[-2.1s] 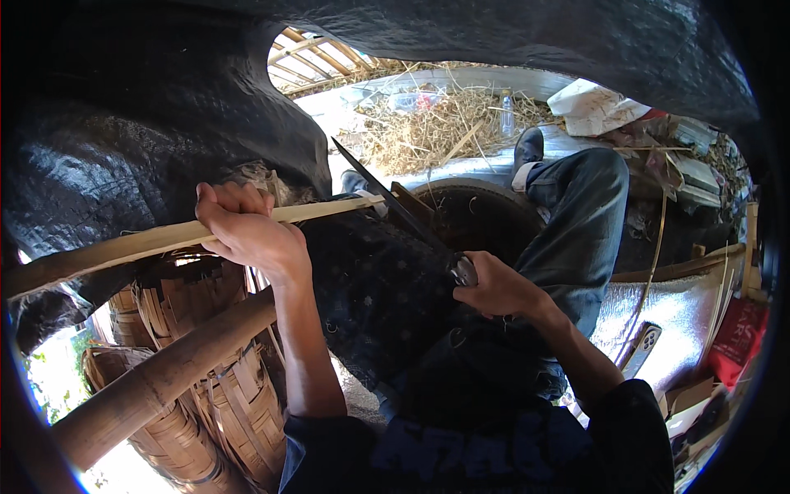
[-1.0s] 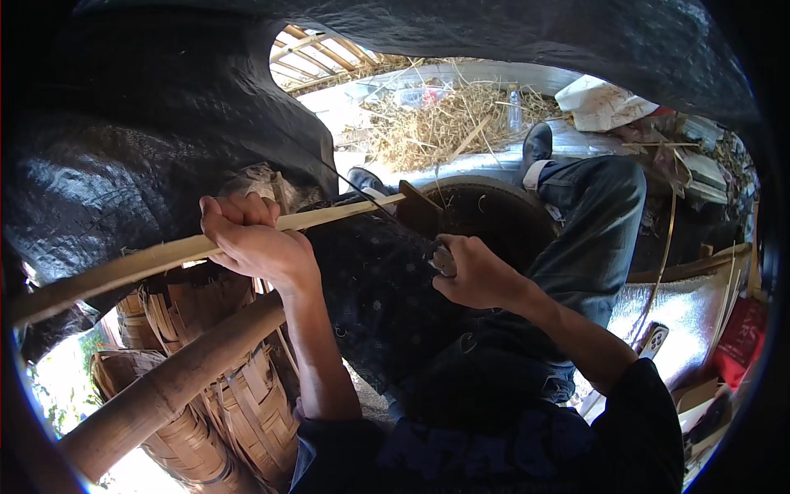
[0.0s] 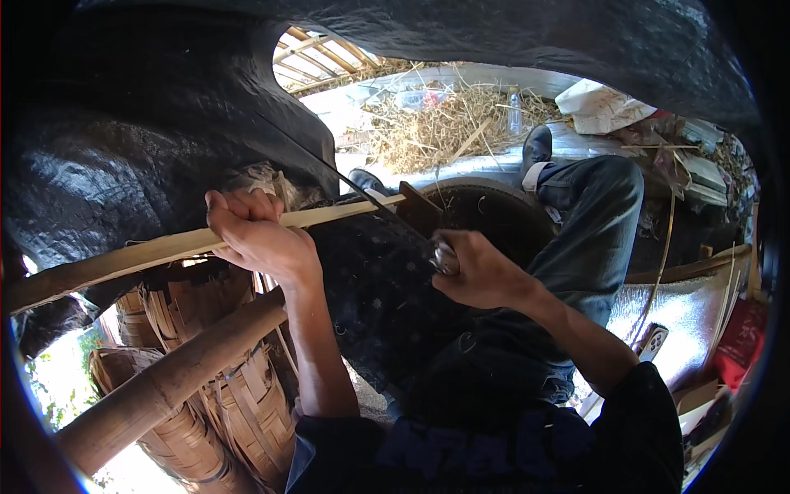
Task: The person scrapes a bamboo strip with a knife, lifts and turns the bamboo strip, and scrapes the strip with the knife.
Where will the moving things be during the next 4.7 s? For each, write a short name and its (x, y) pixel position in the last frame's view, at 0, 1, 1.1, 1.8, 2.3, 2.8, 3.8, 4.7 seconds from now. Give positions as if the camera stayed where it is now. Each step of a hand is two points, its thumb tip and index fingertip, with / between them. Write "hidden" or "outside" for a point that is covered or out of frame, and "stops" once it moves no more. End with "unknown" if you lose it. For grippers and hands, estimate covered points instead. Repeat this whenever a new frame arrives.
long pale bamboo strip: (197, 242) (201, 241) (202, 241) (202, 234) (201, 229) (202, 237) (201, 222) (210, 239)
long dark knife with metal handle: (375, 203) (391, 203) (387, 191) (392, 195) (390, 180) (393, 198) (392, 191) (374, 178)
right hand: (441, 273)/(441, 258) (445, 280)/(449, 275) (442, 270)/(442, 262) (448, 275)/(452, 264) (440, 270)/(442, 260) (437, 273)/(442, 269) (451, 271)/(460, 263) (435, 245)/(439, 235)

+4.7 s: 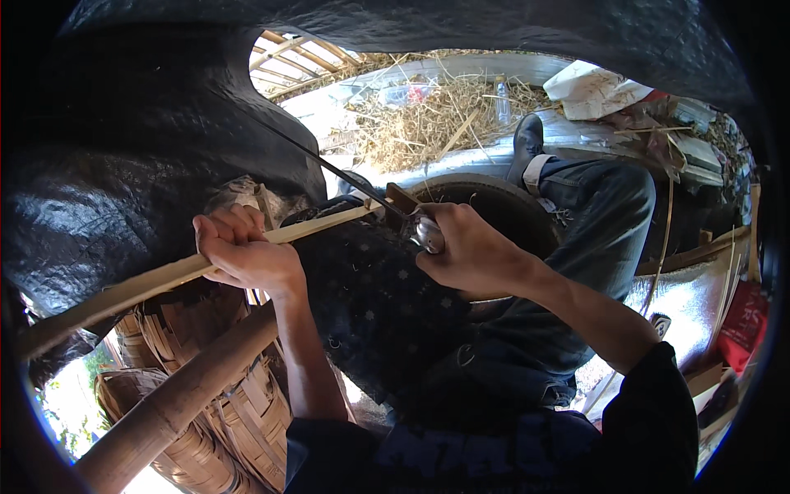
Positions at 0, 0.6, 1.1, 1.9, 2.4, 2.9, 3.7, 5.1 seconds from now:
long pale bamboo strip: (190, 268) (188, 257) (186, 268) (196, 253) (191, 255) (197, 276) stops
long dark knife with metal handle: (358, 185) (386, 211) (379, 206) (404, 209) (422, 217) (389, 191) (358, 216) (382, 192)
left hand: (195, 218)/(230, 250) (199, 209)/(232, 243) (196, 217)/(230, 248) (208, 204)/(240, 239) (197, 202)/(227, 236) (213, 228)/(240, 262) (206, 217)/(241, 253) (226, 212)/(258, 252)
right hand: (427, 253)/(431, 241) (449, 275)/(452, 266) (438, 268)/(434, 250) (468, 253)/(471, 245) (477, 253)/(478, 245) (458, 268)/(464, 255) (434, 289)/(435, 269) (438, 268)/(441, 252)

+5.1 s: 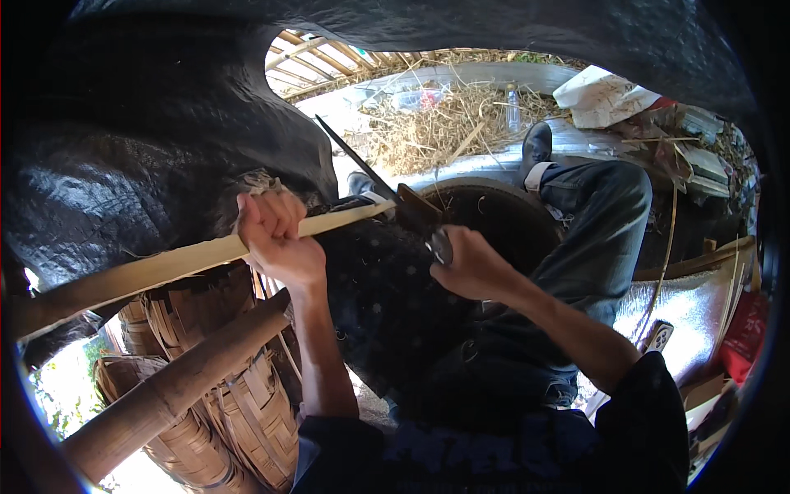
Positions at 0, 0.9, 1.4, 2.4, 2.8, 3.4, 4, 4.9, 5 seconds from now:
long pale bamboo strip: (212, 253) (214, 237) (218, 238) (211, 266) (215, 251) (217, 240) (220, 257) (206, 253) (210, 249)
long dark knife with metal handle: (388, 193) (409, 219) (385, 176) (379, 208) (372, 189) (376, 191) (392, 202) (400, 213) (414, 215)
left hand: (242, 200)/(269, 240) (233, 187)/(263, 220) (227, 190)/(256, 229) (224, 218)/(247, 257) (235, 200)/(252, 242) (242, 186)/(257, 232) (248, 211)/(261, 249) (217, 205)/(239, 243) (229, 201)/(248, 241)
right hand: (440, 266)/(444, 252) (458, 267)/(459, 253) (448, 252)/(444, 232) (430, 286)/(431, 266) (428, 261)/(430, 244) (435, 272)/(435, 254) (455, 275)/(458, 262) (457, 271)/(460, 259) (468, 262)/(471, 249)

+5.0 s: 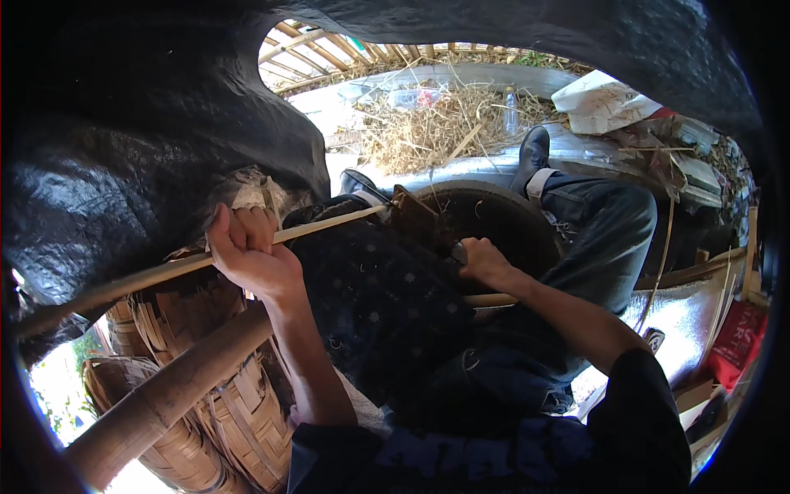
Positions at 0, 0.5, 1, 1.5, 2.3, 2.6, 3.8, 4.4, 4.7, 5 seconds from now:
long pale bamboo strip: (197, 262) (196, 264) (199, 276) (220, 257) (216, 278) (210, 270) (213, 258) (209, 259) (206, 249) (206, 262)
long dark knife with metal handle: (407, 217) (422, 223) (399, 195) (380, 224) (387, 213) (381, 176) (403, 187) (385, 186) (410, 213) (382, 196)
left hand: (218, 208)/(239, 251) (214, 210)/(232, 253) (225, 231)/(247, 259) (239, 204)/(266, 243) (234, 213)/(267, 251) (230, 209)/(261, 246) (227, 215)/(263, 244) (214, 215)/(255, 243) (208, 207)/(248, 231) (206, 222)/(247, 249)
right hand: (462, 266)/(465, 254) (474, 261)/(476, 250) (464, 279)/(471, 270) (444, 304)/(446, 289) (440, 294)/(440, 281) (438, 292)/(437, 273) (450, 257)/(455, 247) (450, 256)/(453, 245) (458, 267)/(462, 259) (445, 260)/(442, 249)

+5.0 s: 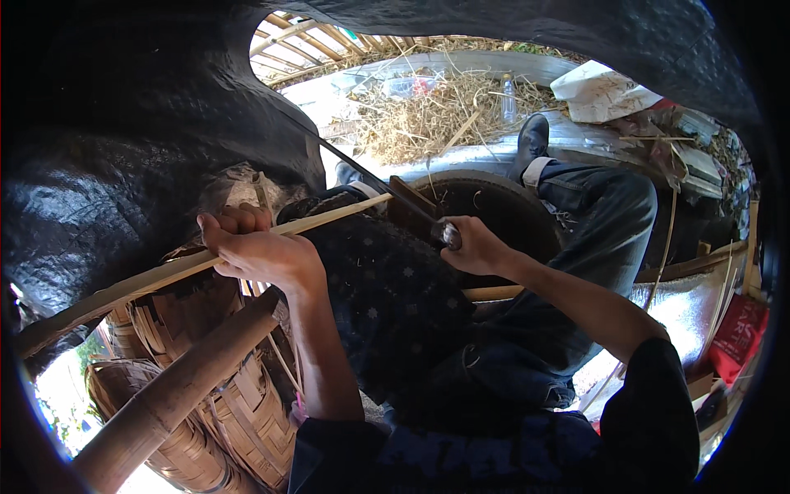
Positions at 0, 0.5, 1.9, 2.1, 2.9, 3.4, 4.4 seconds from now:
long pale bamboo strip: (199, 261) (199, 274) (214, 282) (207, 277) (201, 262) (200, 261) (204, 250)
long dark knife with metal handle: (383, 185) (402, 188) (372, 203) (364, 200) (382, 194) (385, 206) (392, 203)
left hand: (197, 218)/(240, 245) (220, 227)/(243, 260) (258, 226)/(270, 249) (247, 228)/(264, 252) (255, 207)/(270, 237) (240, 194)/(260, 230) (225, 197)/(249, 231)
right hand: (448, 251)/(445, 240) (465, 267)/(470, 257) (432, 286)/(435, 268) (425, 286)/(427, 261) (439, 268)/(444, 257) (442, 270)/(446, 256) (450, 262)/(453, 252)

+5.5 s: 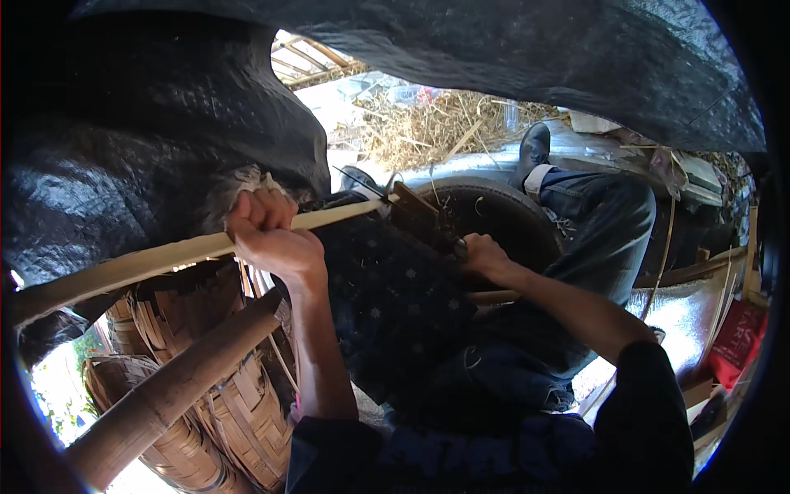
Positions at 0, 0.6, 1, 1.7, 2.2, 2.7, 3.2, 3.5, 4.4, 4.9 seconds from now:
long pale bamboo strip: (212, 246) (215, 243) (211, 252) (220, 255) (219, 248) (217, 253) (210, 247) (212, 263) (226, 296) (227, 302)
long dark knife with metal handle: (402, 210) (404, 212) (422, 205) (426, 216) (391, 213) (354, 201) (411, 203) (404, 200) (391, 243) (382, 241)
left hand: (236, 202)/(256, 235) (242, 198)/(262, 230) (224, 194)/(248, 231) (255, 197)/(279, 233) (236, 194)/(258, 229) (233, 203)/(255, 235) (236, 198)/(259, 228) (216, 219)/(253, 249) (224, 246)/(257, 278) (228, 251)/(259, 281)
right hand: (454, 263)/(457, 253) (453, 260)/(455, 249) (463, 247)/(465, 238) (467, 258)/(465, 250) (450, 263)/(447, 246) (432, 248)/(426, 233) (465, 246)/(465, 237) (469, 272)/(473, 263) (462, 315)/(460, 301) (456, 317)/(454, 303)

